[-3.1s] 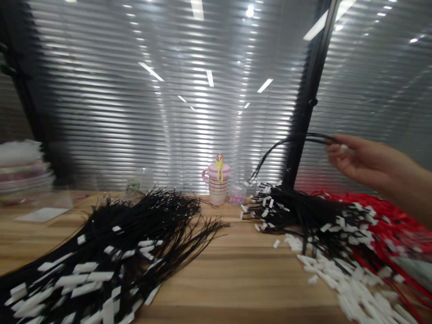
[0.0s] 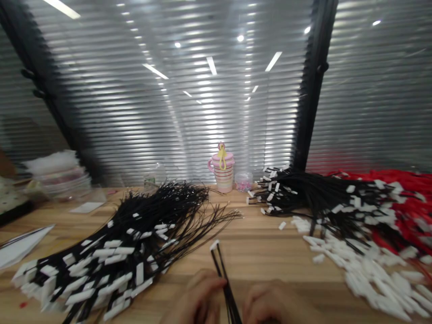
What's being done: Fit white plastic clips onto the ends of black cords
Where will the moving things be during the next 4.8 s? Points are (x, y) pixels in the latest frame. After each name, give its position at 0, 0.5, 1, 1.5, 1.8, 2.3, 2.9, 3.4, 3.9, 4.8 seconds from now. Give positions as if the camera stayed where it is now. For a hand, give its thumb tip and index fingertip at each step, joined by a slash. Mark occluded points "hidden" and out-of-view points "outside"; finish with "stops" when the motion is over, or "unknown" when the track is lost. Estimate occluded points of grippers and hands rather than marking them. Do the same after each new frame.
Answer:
bundle of black cords with a white end: (227, 293) (246, 288) (237, 282) (242, 276) (250, 280) (269, 282) (264, 291) (259, 281) (259, 282) (264, 299)
left hand: (227, 302)/(238, 285) (253, 305)/(253, 291) (239, 272)/(236, 253) (245, 272)/(252, 265) (248, 278)/(253, 270) unknown
right hand: outside (262, 273)/(256, 267) (264, 260)/(264, 246) (256, 260)/(252, 240) (257, 260)/(254, 255) (271, 237)/(273, 240) (260, 250)/(263, 253) (269, 242)/(269, 245) (259, 252)/(262, 257) (251, 270)/(247, 275)

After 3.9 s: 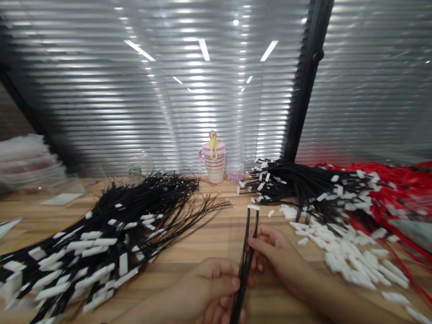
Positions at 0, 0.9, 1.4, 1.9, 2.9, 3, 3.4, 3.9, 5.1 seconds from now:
bundle of black cords with a white end: (246, 265) (250, 281) (235, 287) (242, 270) (237, 265) (237, 265) (237, 266) (235, 269) (232, 272)
white plastic clip: hidden hidden hidden (256, 222) (239, 222) (240, 221) (238, 223) (237, 225) (237, 226)
left hand: (247, 284)/(247, 281) (228, 242)/(226, 231) (227, 239)/(225, 237) (241, 224)/(241, 224) (237, 222)/(239, 231) (236, 221)/(239, 230) (235, 219)/(238, 231) (236, 220)/(236, 232) (236, 221)/(232, 238)
right hand: (246, 238)/(249, 243) (238, 256)/(234, 260) (262, 227)/(257, 224) (260, 223)/(252, 217) (241, 222)/(240, 221) (242, 221)/(241, 220) (242, 222)/(240, 222) (240, 224)/(242, 221) (239, 226)/(241, 226)

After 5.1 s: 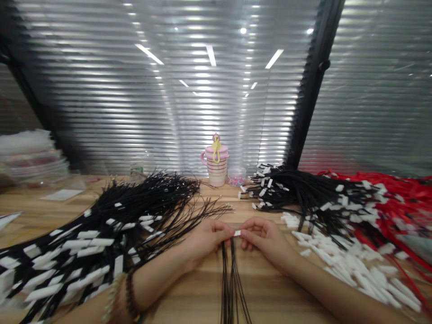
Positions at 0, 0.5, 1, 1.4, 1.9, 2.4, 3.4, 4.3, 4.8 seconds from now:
white plastic clip: (238, 233) (239, 233) (238, 235) (241, 229) (239, 233) (240, 229) (241, 228) (235, 222) (234, 225)
left hand: (237, 228)/(232, 245) (239, 230)/(235, 247) (239, 232)/(234, 245) (240, 229)/(238, 239) (240, 231)/(237, 241) (238, 229)/(237, 238) (237, 228)/(237, 235) (232, 222)/(232, 232) (232, 225)/(230, 233)
right hand: (240, 233)/(242, 233) (242, 233)/(244, 234) (240, 233)/(243, 234) (240, 234)/(244, 231) (242, 232)/(246, 236) (244, 229)/(244, 231) (240, 250)/(237, 248) (310, 188)/(305, 186) (250, 230)/(254, 238)

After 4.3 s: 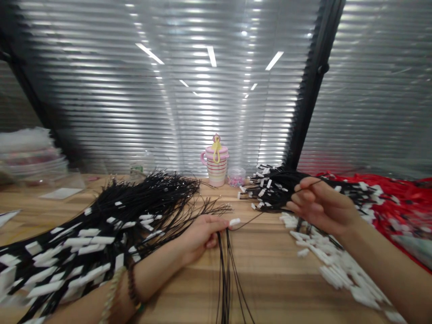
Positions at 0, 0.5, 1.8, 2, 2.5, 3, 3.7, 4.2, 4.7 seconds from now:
bundle of black cords with a white end: (227, 274) (229, 277) (228, 281) stops
white plastic clip: (235, 221) (233, 225) (236, 230) (237, 232) (236, 233) stops
left hand: (232, 222)/(231, 231) (231, 224)/(229, 232) (234, 229)/(231, 237) (236, 230)/(232, 239) (236, 231)/(232, 239) (236, 231)/(233, 240) (237, 232)/(231, 242) (239, 233)/(227, 243) (238, 233)/(227, 243)
right hand: (308, 188)/(303, 186) (250, 229)/(253, 237) (249, 245)/(251, 254) (249, 249)/(252, 257) (250, 250)/(251, 256) (250, 249)/(251, 256) (249, 248)/(247, 255) (249, 250)/(245, 256) (248, 248)/(248, 258)

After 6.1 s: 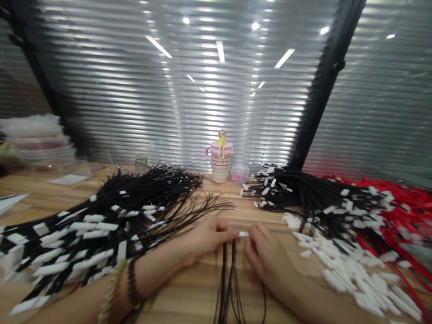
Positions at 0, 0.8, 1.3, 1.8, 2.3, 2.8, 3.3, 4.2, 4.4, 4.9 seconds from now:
bundle of black cords with a white end: (229, 281) (229, 281) (229, 282) (229, 283) (228, 283) (227, 272) (231, 281) (229, 286) stops
white plastic clip: (244, 234) (240, 227) (241, 229) (241, 231) (241, 231) (234, 213) (251, 238) (242, 233) stops
left hand: (243, 233)/(232, 246) (238, 227)/(234, 236) (239, 227)/(234, 237) (240, 228)/(235, 238) (240, 229)/(235, 239) (232, 215)/(230, 222) (247, 236)/(241, 244) (237, 234)/(233, 242) stops
right hand: (250, 240)/(247, 246) (250, 238)/(246, 242) (250, 239)/(247, 243) (248, 239)/(245, 244) (248, 238)/(244, 242) (248, 247)/(249, 253) (240, 218)/(237, 224) (238, 250)/(233, 248) (239, 249)/(234, 247) (241, 248)/(237, 248)

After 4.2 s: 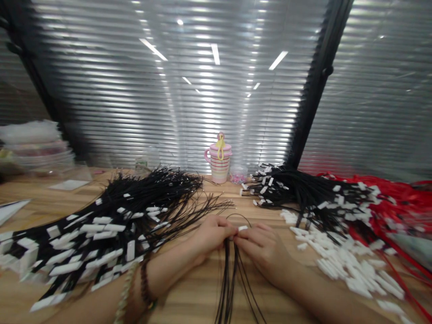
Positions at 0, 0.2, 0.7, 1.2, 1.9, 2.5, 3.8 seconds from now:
right hand: (240, 244)/(235, 243) (241, 244)/(236, 242) (243, 242)/(239, 243) (244, 242)/(240, 242) (256, 218)/(256, 219) (320, 167)/(318, 166) (248, 230)/(249, 234)

